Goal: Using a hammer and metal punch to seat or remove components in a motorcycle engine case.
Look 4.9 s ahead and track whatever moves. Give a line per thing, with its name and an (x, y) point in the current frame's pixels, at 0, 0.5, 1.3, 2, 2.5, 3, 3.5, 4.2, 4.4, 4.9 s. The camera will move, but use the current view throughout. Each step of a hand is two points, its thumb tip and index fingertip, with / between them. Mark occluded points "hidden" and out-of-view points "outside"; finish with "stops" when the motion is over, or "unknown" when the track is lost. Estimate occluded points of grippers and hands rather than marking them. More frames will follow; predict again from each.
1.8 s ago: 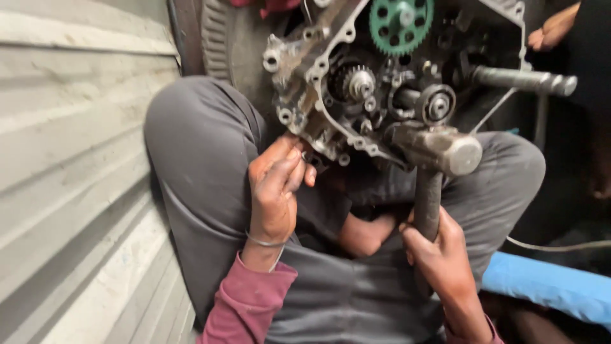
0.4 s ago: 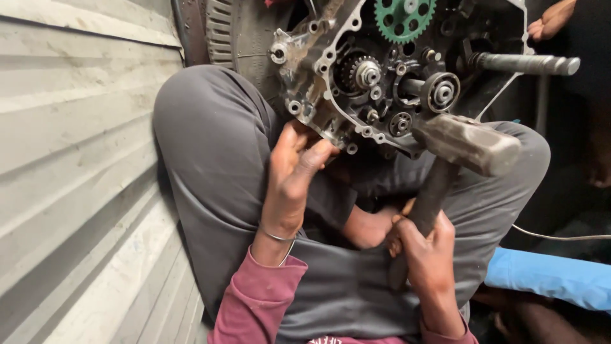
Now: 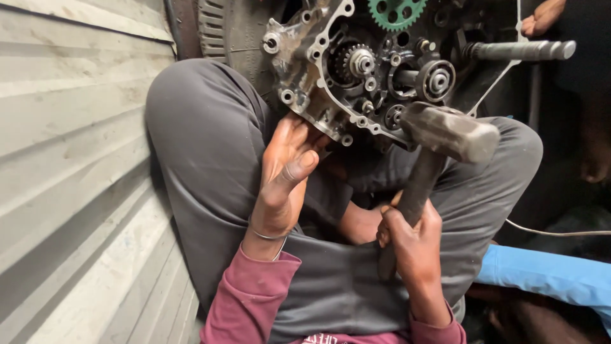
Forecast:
steel sledge hammer: (429, 164) (435, 167) (471, 222) (385, 267) (406, 245) (401, 235) (376, 234) stops
left hand: (313, 157)/(316, 94) (313, 151)/(316, 102) (309, 147)/(313, 112) (306, 135)/(317, 117) (315, 123)/(333, 91) (344, 146)/(349, 109) (369, 151)/(366, 104) (302, 161)/(326, 146) unknown
right hand: (387, 208)/(394, 203) (389, 206)/(397, 205) (419, 262)/(431, 257) (399, 310)/(423, 289) (412, 273)/(443, 253) (427, 307)/(437, 259) (493, 304)/(497, 286) (439, 242)/(452, 232) (448, 244)/(458, 229) (456, 251)/(456, 248)

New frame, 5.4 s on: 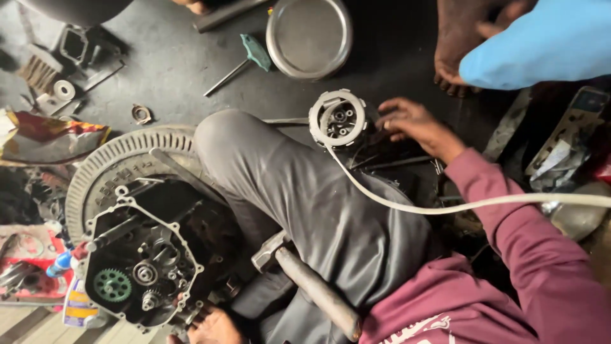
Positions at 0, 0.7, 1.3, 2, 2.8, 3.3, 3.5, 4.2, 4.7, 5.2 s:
metal pipe punch with a jagged end: (230, 11) (230, 11) (230, 11) (230, 11) (230, 11) (230, 11) outside (86, 294) outside outside
left hand: (166, 342)/(179, 309) outside/(131, 326) outside outside/(144, 338) outside/(156, 337) outside/(167, 328) (169, 341)/(159, 332) (105, 309)/(109, 278) outside/(102, 342) outside
right hand: (388, 127)/(382, 121) (417, 131)/(407, 128) (33, 325)/(37, 312) unknown

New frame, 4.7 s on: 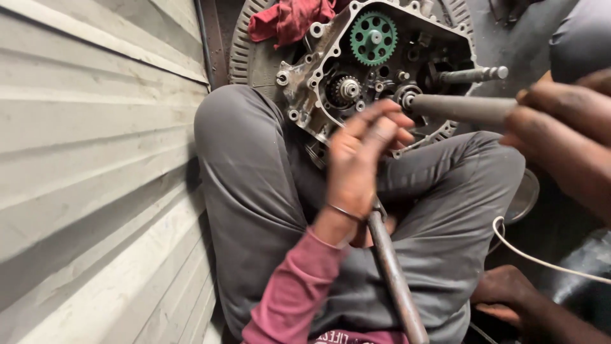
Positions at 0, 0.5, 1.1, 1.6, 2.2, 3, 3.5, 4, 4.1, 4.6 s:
steel sledge hammer: (385, 250) (385, 250) (385, 250) (385, 250) (395, 259) (586, 173) (540, 200) (583, 249) (563, 271) (434, 290)
metal pipe punch with a jagged end: (482, 111) (451, 98) (475, 90) (465, 90) (460, 84) (451, 96) (401, 134) (414, 45) (403, 58) (373, 222)
left hand: (390, 121)/(400, 106) (381, 99)/(392, 76) (446, 117)/(476, 84) (464, 121)/(472, 102) (476, 110)/(457, 97) (474, 122)/(483, 104) (446, 111)/(444, 106) (481, 85)/(441, 94) (473, 87)/(434, 106) (399, 217)/(390, 193)
right hand: (511, 148)/(510, 112) (481, 120)/(486, 94) (564, 175)/(552, 149) (416, 296)/(413, 263) (402, 300)/(394, 241) (544, 210)/(534, 216) (533, 226)/(542, 205) (557, 317)/(549, 315) (529, 310)/(520, 310) (414, 305)/(415, 294)

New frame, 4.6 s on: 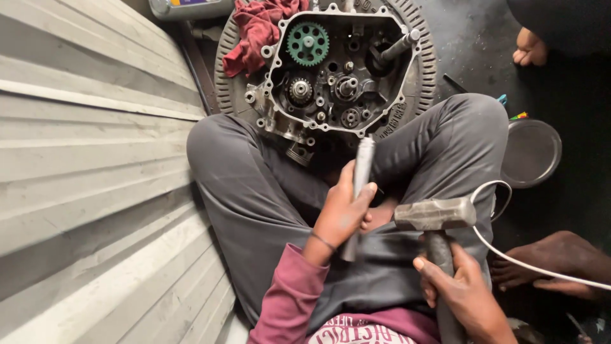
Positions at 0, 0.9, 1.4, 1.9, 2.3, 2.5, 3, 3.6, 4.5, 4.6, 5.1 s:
steel sledge hammer: (437, 244) (440, 232) (436, 231) (445, 212) (482, 136) (459, 112) (484, 104) (502, 96) (522, 80) (460, 89) (460, 96)
metal pipe punch with a jagged end: (358, 196) (352, 59) (369, 80) (357, 80) (361, 80) (361, 82) (359, 86) (355, 80) (372, 73) (366, 76) (364, 86)
left hand: (373, 183)/(364, 165) (372, 85)/(381, 52) (389, 92)/(384, 64) (394, 72)/(365, 87) (394, 82)/(371, 84) (394, 85)/(382, 78) (391, 88)/(375, 84) (386, 84)/(361, 89) (400, 80)/(386, 83) (399, 86)/(392, 83) (396, 89)/(391, 82)
right hand: (417, 262)/(420, 252) (423, 241)/(423, 226) (418, 240)/(418, 226) (420, 223)/(426, 208) (428, 170)/(447, 136) (422, 150)/(444, 130) (447, 168)/(465, 142) (446, 133)/(472, 107) (474, 133)/(492, 79) (465, 155)/(497, 72) (443, 159)/(455, 114)

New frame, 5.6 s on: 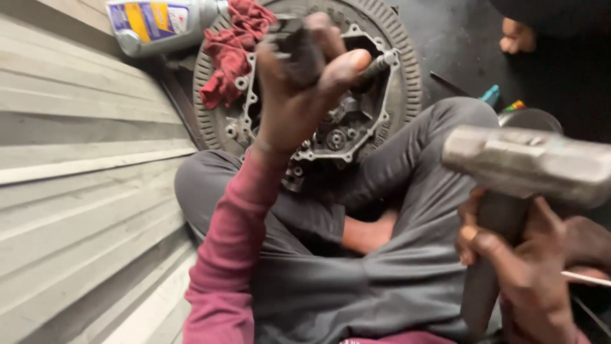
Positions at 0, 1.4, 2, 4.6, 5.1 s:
steel sledge hammer: (506, 205) (450, 201) (482, 210) hidden hidden
metal pipe punch with a jagged end: (302, 62) (368, 145) (350, 134) (382, 120) (301, 44)
left hand: (362, 58)/(332, 81) (405, 133)/(385, 139) (382, 113)/(368, 126) (425, 120)/(413, 110) (351, 43)/(334, 44)
right hand: (470, 235)/(476, 200) (435, 224)/(430, 203) (439, 246)/(442, 204) unknown

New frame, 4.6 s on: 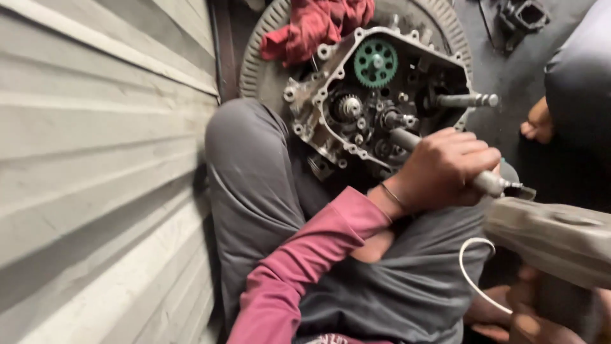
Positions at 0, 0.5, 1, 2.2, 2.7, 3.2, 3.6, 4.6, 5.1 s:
steel sledge hammer: hidden hidden outside (583, 186) (537, 182) (552, 168) (567, 151) (549, 166) (553, 170)
metal pipe punch with a jagged end: (453, 163) (463, 59) (449, 90) (457, 96) (457, 102) (464, 96) (459, 103) (445, 112) (455, 123)
left hand: (495, 185)/(492, 171) (518, 88)/(496, 78) (485, 103)/(474, 96) (487, 112)/(461, 105) (480, 116)/(463, 106) (485, 111)/(477, 103) (482, 118)/(469, 106) (467, 128)/(461, 116) (476, 137)/(456, 125)

